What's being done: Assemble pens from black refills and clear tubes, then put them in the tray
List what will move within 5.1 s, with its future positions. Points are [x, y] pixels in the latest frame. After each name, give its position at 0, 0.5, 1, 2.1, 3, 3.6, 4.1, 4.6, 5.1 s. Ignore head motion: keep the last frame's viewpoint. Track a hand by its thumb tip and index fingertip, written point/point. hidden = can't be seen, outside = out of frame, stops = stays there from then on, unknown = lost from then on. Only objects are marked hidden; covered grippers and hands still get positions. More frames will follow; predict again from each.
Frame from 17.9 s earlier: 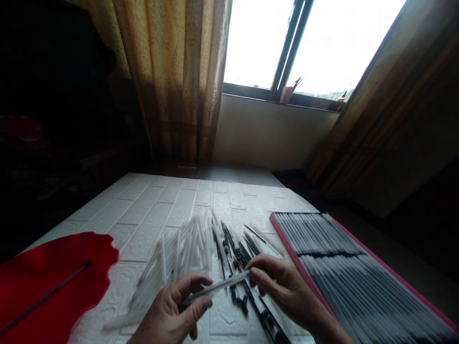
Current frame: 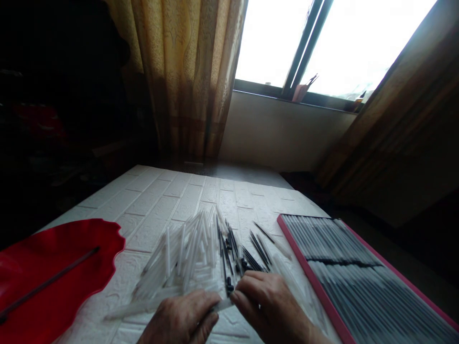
right hand: [234, 290]/[244, 313] [241, 295]/[236, 299] [236, 295]/[237, 304] [238, 303]/[235, 305] [241, 300]/[235, 303] [241, 306]/[234, 303] [245, 305]/[234, 300] [243, 303]/[236, 305] [240, 301]/[234, 304]

